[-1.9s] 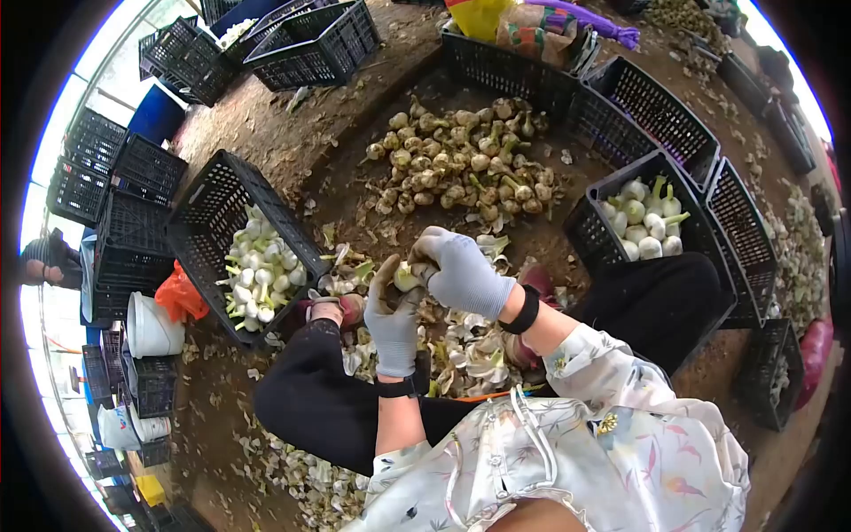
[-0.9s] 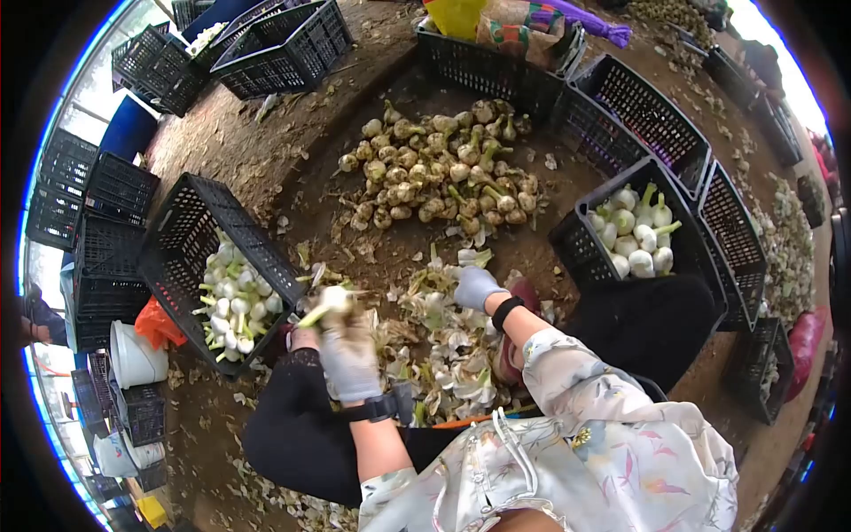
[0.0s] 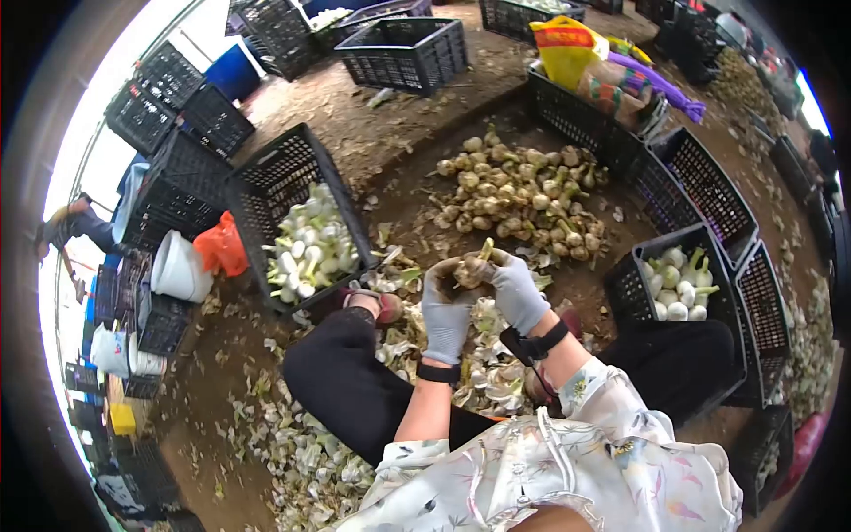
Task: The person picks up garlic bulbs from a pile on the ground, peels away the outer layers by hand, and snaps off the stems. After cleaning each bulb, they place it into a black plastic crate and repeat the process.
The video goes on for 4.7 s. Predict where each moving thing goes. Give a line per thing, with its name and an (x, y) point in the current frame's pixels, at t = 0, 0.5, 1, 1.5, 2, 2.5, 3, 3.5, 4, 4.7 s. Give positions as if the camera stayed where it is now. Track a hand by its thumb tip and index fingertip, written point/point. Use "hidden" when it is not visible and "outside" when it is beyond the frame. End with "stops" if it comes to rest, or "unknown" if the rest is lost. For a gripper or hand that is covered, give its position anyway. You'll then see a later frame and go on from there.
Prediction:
garlic bulb with stem: (469, 271) (471, 282) (469, 280) (468, 295) (450, 283) (455, 274) (464, 271) (411, 252) hidden hidden
garlic bulb with stem: hidden hidden hidden hidden hidden hidden hidden hidden (503, 253) (471, 282)
left hand: (482, 286)/(457, 262) (485, 297)/(460, 268) (476, 291)/(467, 265) (487, 307)/(469, 267) (453, 288)/(441, 275) (459, 283)/(444, 268) (468, 283)/(460, 273) (396, 260)/(403, 244) (481, 266)/(462, 244) (488, 295)/(464, 263)
right hand: (471, 257)/(466, 256) (489, 281)/(481, 268) (490, 282)/(486, 277) (489, 293)/(481, 279) (476, 286)/(481, 279) (479, 280)/(481, 276) (485, 274)/(486, 267) (512, 290)/(515, 288) (513, 245)/(510, 246) (486, 280)/(480, 269)

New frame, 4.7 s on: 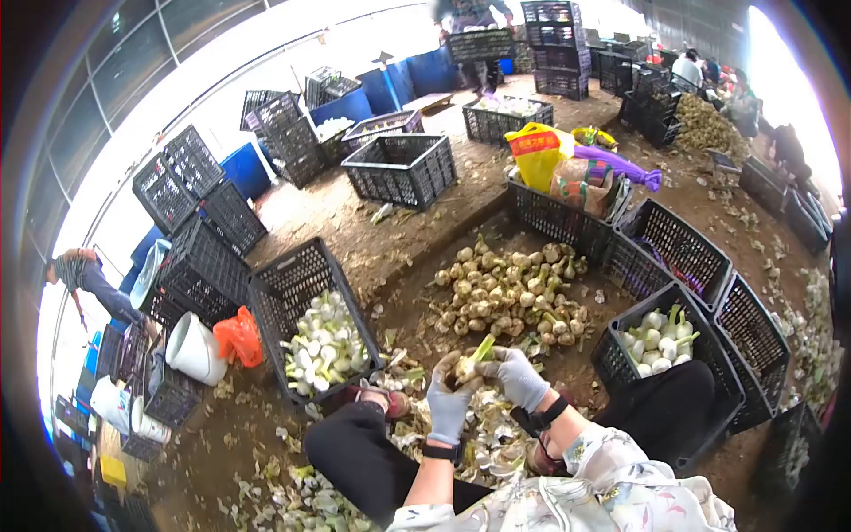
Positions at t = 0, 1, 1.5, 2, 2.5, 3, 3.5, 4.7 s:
garlic bulb with stem: (465, 368) (462, 378) (466, 379) (449, 370) (460, 372) (436, 362) hidden hidden
garlic bulb with stem: hidden hidden hidden hidden hidden hidden (498, 321) (451, 363)
left hand: (480, 378)/(459, 354) (478, 384)/(458, 353) (482, 387)/(463, 354) (445, 374)/(437, 358) (472, 381)/(463, 370) (411, 362)/(416, 350) (433, 342)/(436, 335) (461, 374)/(444, 360)
right hand: (477, 365)/(472, 358) (507, 352)/(501, 344) (482, 371)/(482, 358) (496, 363)/(494, 350) (481, 366)/(480, 350) (497, 386)/(497, 381) (497, 321)/(496, 309) (466, 365)/(459, 349)

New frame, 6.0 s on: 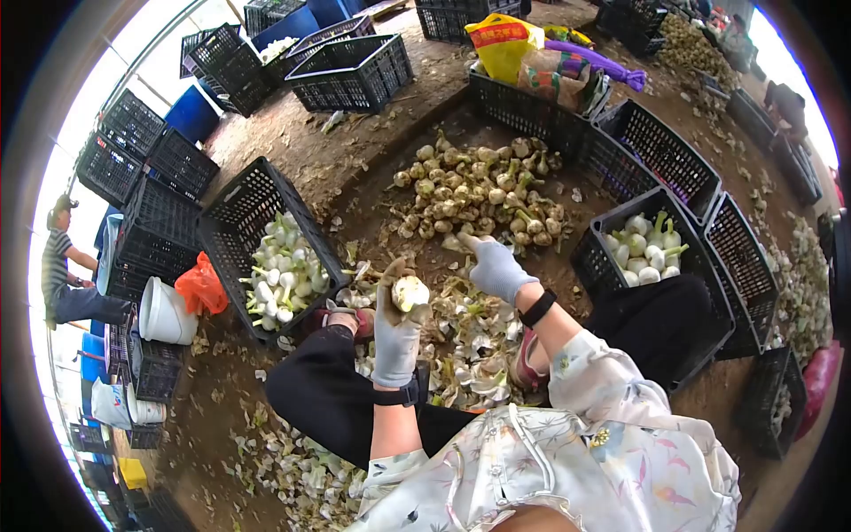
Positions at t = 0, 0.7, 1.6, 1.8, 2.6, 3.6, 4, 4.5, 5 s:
garlic bulb with stem: (410, 293) (407, 284) (415, 279) (401, 276) hidden hidden hidden hidden hidden
garlic bulb with stem: (467, 229) (467, 229) (467, 229) (467, 229) (430, 262) (420, 272) (425, 274) (427, 284) (422, 298)
left hand: (427, 301)/(397, 260) (414, 290)/(395, 272) (396, 288)/(395, 275) (377, 279)/(383, 266) (439, 267)/(421, 243) (441, 282)/(409, 263) (411, 274)/(414, 260) (442, 286)/(427, 265) (438, 307)/(419, 261)
right hand: (465, 259)/(463, 244) (435, 285)/(433, 268) (453, 252)/(449, 252) (475, 292)/(468, 279) (446, 240)/(444, 242) (427, 265)/(421, 261) (445, 270)/(439, 259) (445, 270)/(438, 264) (442, 290)/(437, 286)

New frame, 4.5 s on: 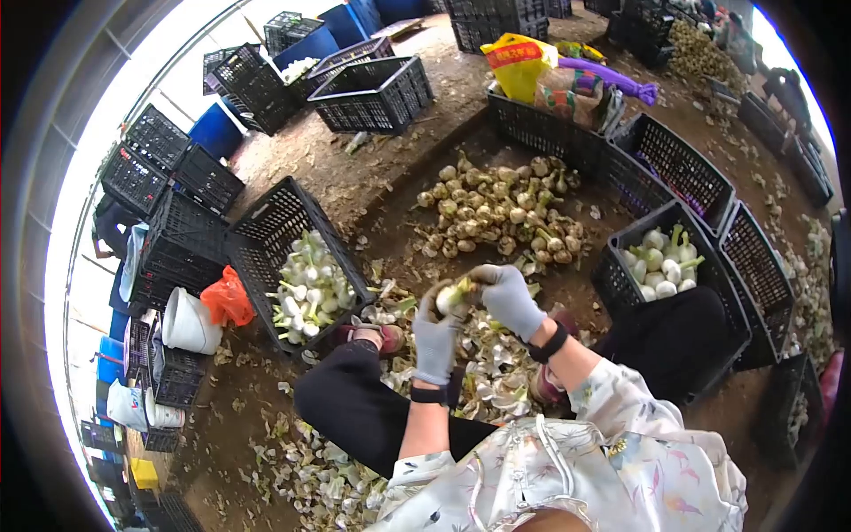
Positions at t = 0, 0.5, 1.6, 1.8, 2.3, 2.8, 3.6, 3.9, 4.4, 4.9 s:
garlic bulb with stem: (451, 301) (446, 314) (342, 239) hidden hidden hidden hidden hidden hidden hidden
garlic bulb with stem: hidden hidden hidden hidden (449, 263) (439, 285) (445, 292) (447, 297) (441, 311) (451, 315)
left hand: (465, 303)/(451, 283) (461, 323)/(443, 279) (327, 280)/(350, 258) (399, 274)/(408, 268) (455, 275)/(433, 258) (459, 295)/(426, 276) (441, 303)/(425, 277) (443, 302)/(437, 282) (464, 317)/(433, 280) (471, 326)/(444, 278)
right hand: (468, 288)/(461, 282) (465, 306)/(460, 302) (533, 255)/(540, 248) (543, 246)/(550, 238) (457, 258)/(450, 252) (452, 280)/(441, 265) (485, 286)/(455, 275) (464, 291)/(457, 281) (478, 285)/(474, 270) (467, 302)/(462, 292)

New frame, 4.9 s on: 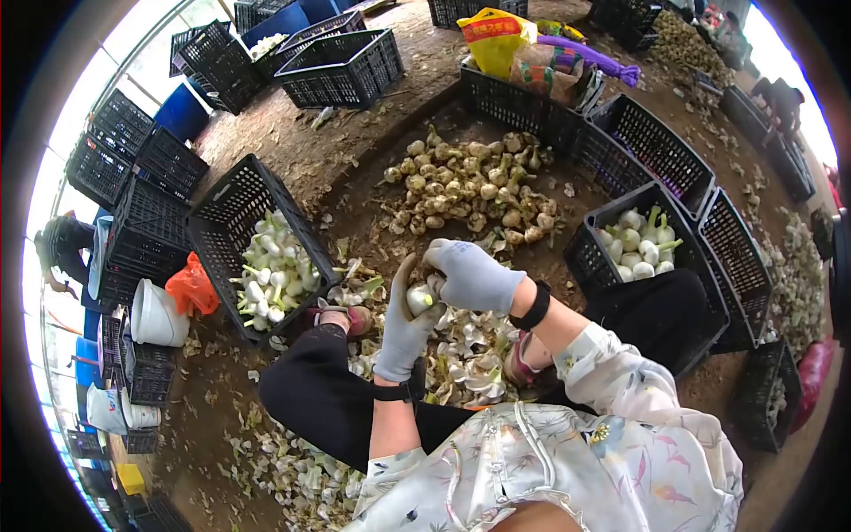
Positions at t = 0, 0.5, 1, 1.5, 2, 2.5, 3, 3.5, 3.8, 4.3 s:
garlic bulb with stem: (422, 298) (417, 267) (416, 274) (288, 211) hidden hidden hidden hidden hidden hidden
garlic bulb with stem: (513, 237) (513, 237) (513, 237) (513, 237) (423, 269) (417, 265) (418, 265) (425, 270) (410, 278) (417, 278)
left hand: (443, 309)/(413, 257) (426, 286)/(402, 256) (399, 274)/(403, 265) (310, 245)/(326, 226) (434, 257)/(409, 235) (437, 285)/(403, 260) (415, 277)/(406, 254) (433, 283)/(414, 252) (428, 297)/(396, 256) (424, 289)/(397, 257)
right hand: (438, 283)/(432, 272) (441, 269)/(440, 259) (452, 252)/(453, 245) (513, 245)/(508, 232) (441, 238)/(430, 235) (427, 260)/(417, 250) (443, 274)/(433, 258) (449, 253)/(445, 246) (457, 271)/(456, 250) (436, 271)/(434, 259)

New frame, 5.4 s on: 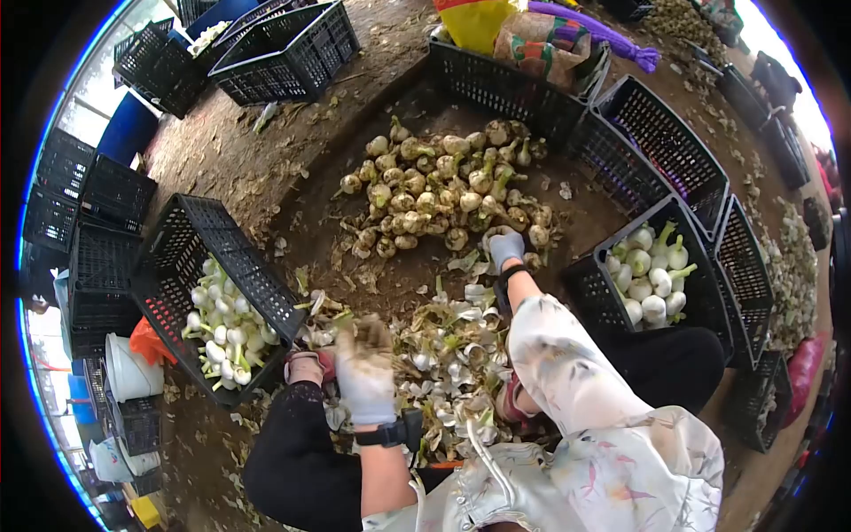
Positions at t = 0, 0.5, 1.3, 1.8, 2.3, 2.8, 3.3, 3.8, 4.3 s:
large garlic bulb with stem: (495, 237) (376, 362) (377, 406) (385, 401) (381, 379) (380, 410) (384, 388) (362, 387) (206, 302)
left hand: (339, 331)/(356, 323) (397, 374)/(348, 347) (379, 421)/(348, 375) (410, 427)/(374, 372) (400, 447)/(357, 386) (412, 417)/(373, 380) (355, 417)/(352, 387) (326, 396)/(334, 372) (246, 346)/(255, 315)
right hand: (484, 239)/(481, 231) (380, 351)/(381, 330) (412, 403)/(400, 378) (421, 374)/(415, 359) (461, 288)/(461, 274) (401, 396)/(397, 384) (420, 332)/(424, 320) (387, 394)/(376, 368) (524, 262)/(535, 255)

